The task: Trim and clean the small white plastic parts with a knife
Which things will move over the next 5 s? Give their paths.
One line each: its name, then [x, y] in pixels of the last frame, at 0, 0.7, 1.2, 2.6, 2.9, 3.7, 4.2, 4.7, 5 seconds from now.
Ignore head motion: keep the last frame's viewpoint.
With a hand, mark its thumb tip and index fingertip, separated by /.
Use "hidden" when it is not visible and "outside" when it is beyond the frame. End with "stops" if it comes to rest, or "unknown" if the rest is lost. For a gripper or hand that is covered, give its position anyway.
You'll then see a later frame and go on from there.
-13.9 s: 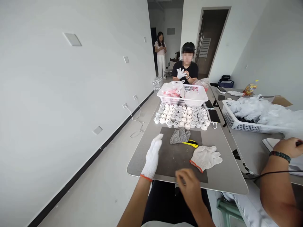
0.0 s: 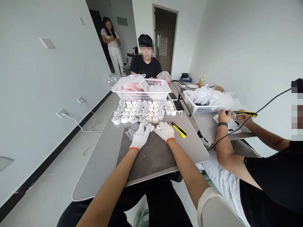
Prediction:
round white plastic cap: [159, 128] [159, 128] [154, 127] [153, 124] [154, 127] [150, 128] [150, 126] [154, 126] [154, 126]
right hand: [213, 110]/[213, 118] [155, 129]/[157, 125] [233, 112]/[215, 109] [232, 110]/[214, 111] [232, 112]/[214, 117] [195, 119]/[189, 110] [160, 132]/[154, 128] [153, 130]/[150, 123] [152, 128]/[151, 122]

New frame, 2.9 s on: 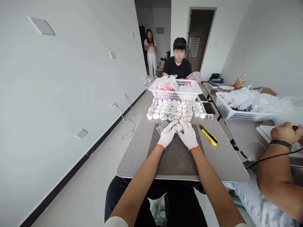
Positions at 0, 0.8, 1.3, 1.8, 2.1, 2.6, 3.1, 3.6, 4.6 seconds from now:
left hand: [177, 126]/[178, 121] [176, 126]/[177, 123] [175, 126]/[175, 122] [176, 125]/[175, 121] [175, 124]/[175, 120] [176, 124]/[176, 121] [177, 127]/[178, 123] [178, 126]/[178, 123] [176, 127]/[175, 129]
right hand: [297, 124]/[261, 127] [238, 126]/[228, 115] [190, 134]/[184, 128] [182, 130]/[180, 122] [180, 128]/[180, 121] [179, 130]/[179, 123] [178, 127]/[178, 123] [268, 119]/[259, 111] [207, 152]/[204, 139]

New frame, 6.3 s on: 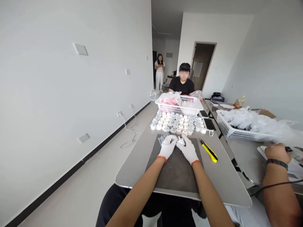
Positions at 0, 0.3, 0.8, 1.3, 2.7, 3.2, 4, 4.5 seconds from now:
left hand: [176, 139]/[176, 140] [177, 139]/[178, 141] [176, 139]/[179, 137] [174, 139]/[177, 136] [178, 139]/[180, 135] [181, 141]/[182, 137] [177, 139]/[179, 135] [180, 143]/[178, 134]
right hand: [253, 144]/[242, 137] [255, 145]/[241, 136] [262, 145]/[248, 136] unknown

